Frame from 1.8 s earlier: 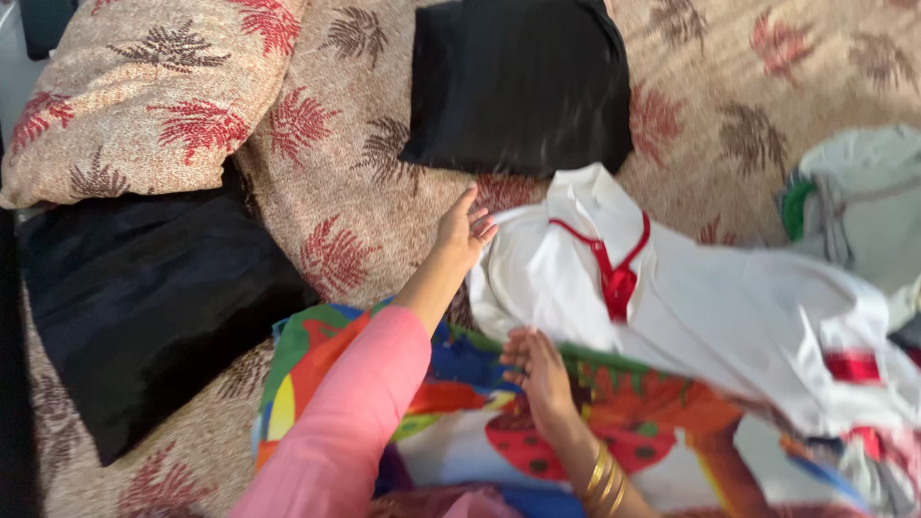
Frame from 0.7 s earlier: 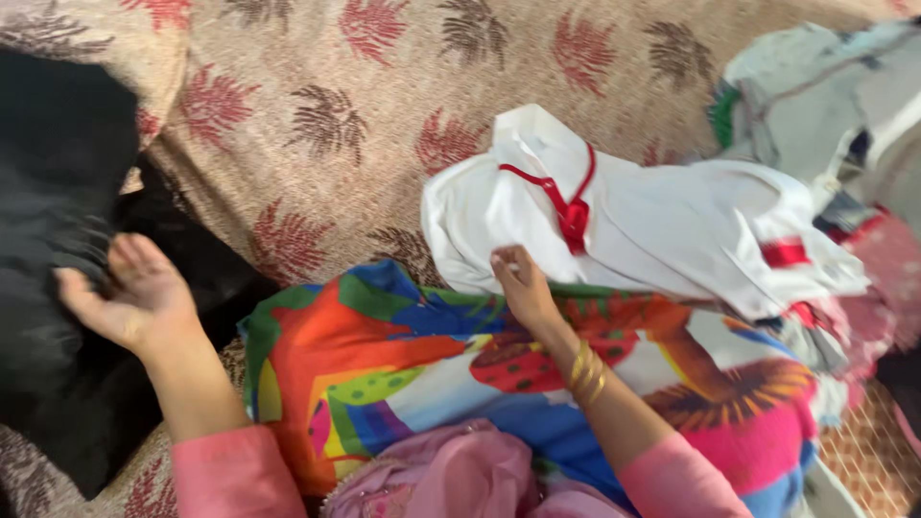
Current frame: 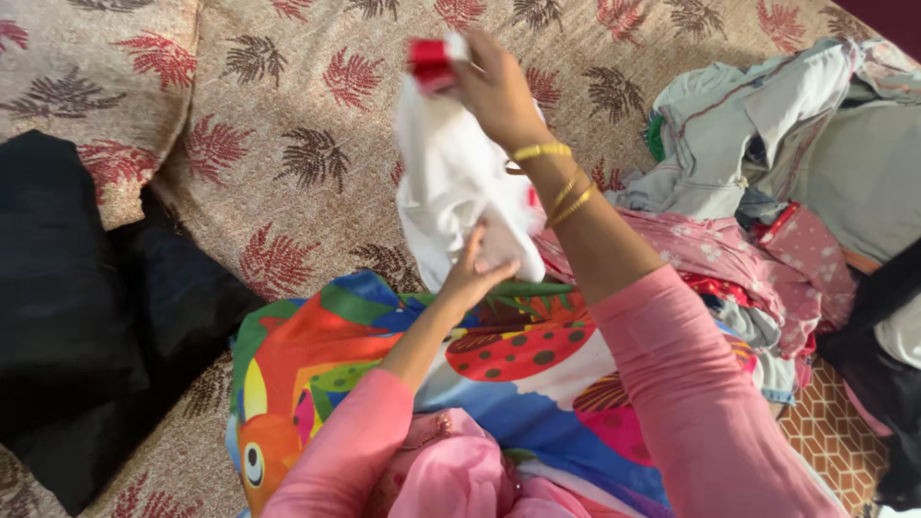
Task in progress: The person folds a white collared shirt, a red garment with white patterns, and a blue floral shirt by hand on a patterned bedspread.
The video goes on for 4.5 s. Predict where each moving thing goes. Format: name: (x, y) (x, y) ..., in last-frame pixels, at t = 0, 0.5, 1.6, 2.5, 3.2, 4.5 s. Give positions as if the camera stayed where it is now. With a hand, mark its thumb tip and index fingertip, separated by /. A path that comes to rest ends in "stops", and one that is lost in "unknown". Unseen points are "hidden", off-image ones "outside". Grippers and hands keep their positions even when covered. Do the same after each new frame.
white collared shirt with red trim: (460, 180) (409, 184) (431, 221) (496, 299) (480, 240) (467, 289)
left hand: (515, 267)/(499, 234) (460, 262)/(420, 221) (365, 233)/(356, 242) (541, 487)/(552, 459) (446, 230)/(457, 223) (477, 363)/(475, 347)
right hand: (452, 64)/(457, 63) (495, 248)/(503, 211) (572, 155)/(553, 147) (488, 253)/(470, 256) (497, 211)/(480, 208) (475, 228)/(460, 219)

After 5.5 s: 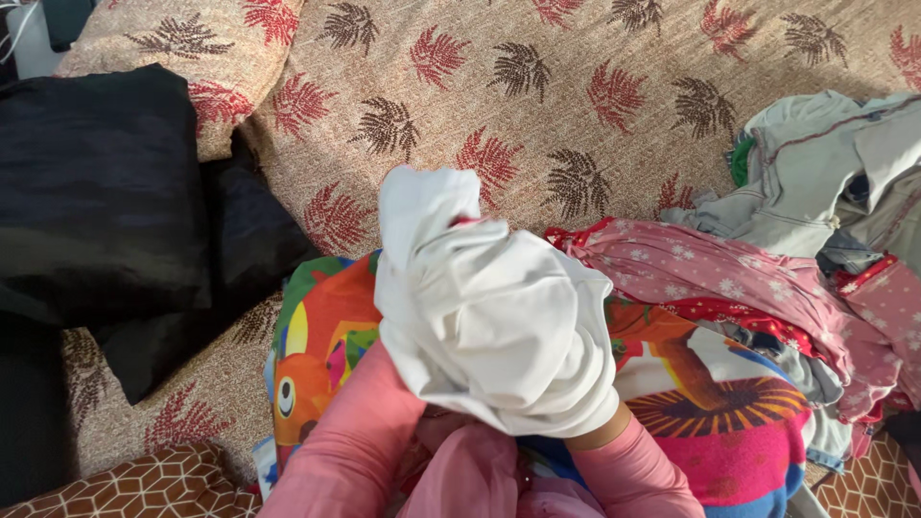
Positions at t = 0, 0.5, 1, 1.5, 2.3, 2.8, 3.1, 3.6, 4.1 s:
white collared shirt with red trim: (497, 309) (495, 292) (551, 305) (508, 230) (490, 191) (498, 179) (495, 173) (494, 160) (501, 173)
left hand: (516, 254)/(489, 239) (500, 229)/(481, 218) (487, 189)/(483, 173) (418, 213)/(414, 204) (363, 111)/(373, 127) (435, 289)/(445, 249) (412, 269)/(433, 211) (358, 199)/(369, 192) (500, 250)/(499, 230)
right hand: (484, 307)/(472, 284) (499, 281)/(485, 256) (582, 316)/(561, 288) (584, 253)/(570, 223) (643, 126)/(646, 121) (582, 250)/(577, 218) (604, 242)/(587, 208) (649, 193)/(640, 200) (558, 275)/(544, 245)

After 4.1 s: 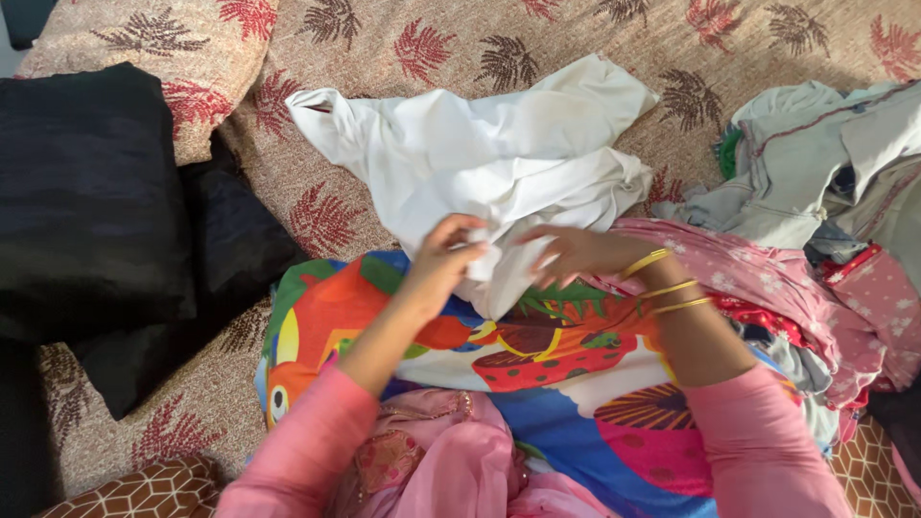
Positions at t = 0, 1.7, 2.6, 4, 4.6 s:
white collared shirt with red trim: (482, 170) outside (514, 157) (488, 161) (496, 168)
left hand: (483, 249)/(482, 228) outside (420, 268)/(427, 260) (418, 168)/(421, 164) (423, 177)/(414, 163)
right hand: (543, 273)/(529, 243) outside (662, 275)/(655, 271) (508, 185)/(512, 155) (512, 183)/(517, 154)

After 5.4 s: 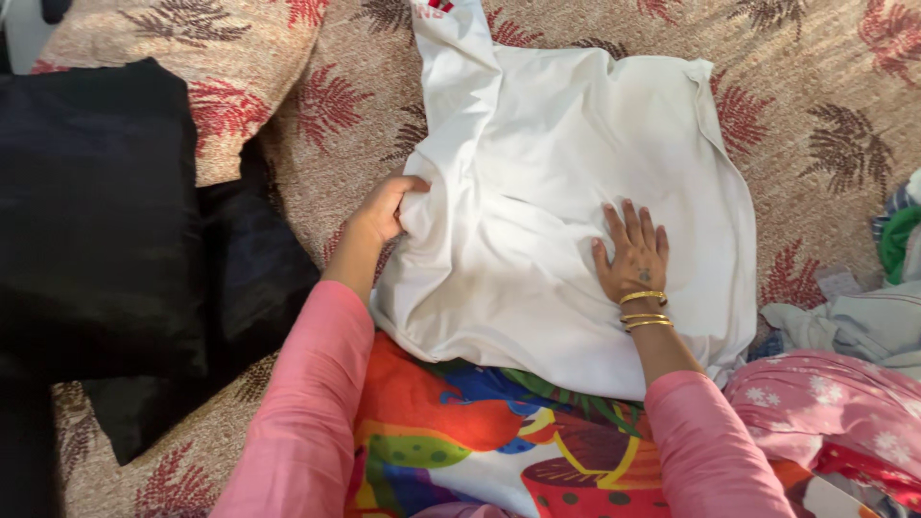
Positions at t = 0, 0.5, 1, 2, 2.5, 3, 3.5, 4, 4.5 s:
white collared shirt with red trim: (568, 213) (562, 214) (538, 210) (534, 209) (526, 210) (536, 211) (538, 249) (538, 228) (528, 218)
left hand: (422, 185)/(434, 169) (374, 158)/(400, 151) (250, 152)/(239, 145) (328, 209)/(328, 199) (275, 179)/(227, 170) (423, 326)/(428, 310) (386, 365)/(398, 320) (331, 210)/(343, 182) (432, 275)/(430, 248)
right hand: (596, 242)/(608, 205) (597, 243)/(608, 207) (597, 244)/(607, 207) (595, 245)/(605, 208) (598, 243)/(609, 206) (590, 296)/(609, 256) (639, 397)/(600, 350) (727, 268)/(741, 245) (725, 244)/(736, 234)

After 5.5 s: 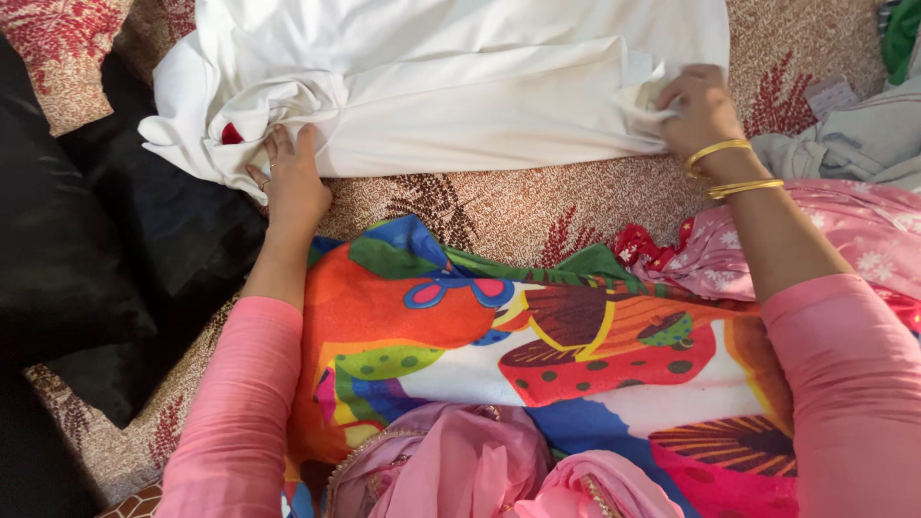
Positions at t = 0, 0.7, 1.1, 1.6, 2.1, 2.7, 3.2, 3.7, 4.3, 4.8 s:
white collared shirt with red trim: (460, 79) (448, 68) (443, 65) (454, 58) (475, 34) (459, 73) (412, 71) (409, 75) (407, 78) (406, 88)
left hand: (313, 186)/(310, 130) (340, 179)/(305, 134) (334, 171)/(302, 133) (345, 185)/(304, 137) (337, 208)/(317, 172) (280, 235)/(269, 225) (246, 228)/(230, 209) (191, 222)/(197, 221) (202, 224)/(177, 222) (202, 238)/(198, 222)
right hand: (659, 132)/(652, 116) (627, 158)/(613, 137) (691, 78)/(672, 80) (624, 181)/(611, 171) (604, 157)/(606, 147) (567, 169)/(551, 142) (325, 183)/(301, 152) (302, 41)/(291, 25) (325, 108)/(328, 70) (283, 74)/(259, 63)

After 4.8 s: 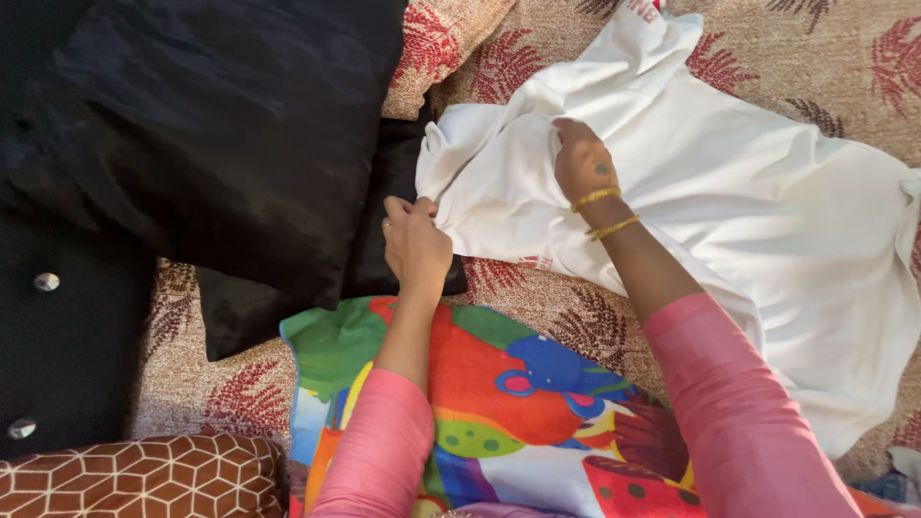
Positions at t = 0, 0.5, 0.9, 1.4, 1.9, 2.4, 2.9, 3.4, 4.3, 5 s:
white collared shirt with red trim: (676, 213) (677, 211) (661, 214) (660, 215) (686, 212) (670, 204) (662, 205) (687, 204) (698, 240) (694, 260)
left hand: (427, 224)/(432, 211) (440, 219)/(434, 209) (429, 216)/(424, 209) (431, 217)/(427, 206) (438, 213)/(427, 193) (637, 270)/(645, 257) (633, 250)/(622, 247) (656, 261)/(660, 255) (658, 388)/(661, 368) (603, 418)/(600, 407)
right hand: (566, 143)/(555, 126) (506, 209)/(520, 190) (565, 171)/(553, 156) (636, 68)/(652, 42) (650, 344)/(668, 317) (768, 351)/(767, 329) (873, 342)/(897, 313) (872, 324)/(883, 317) (793, 340)/(821, 322) outside

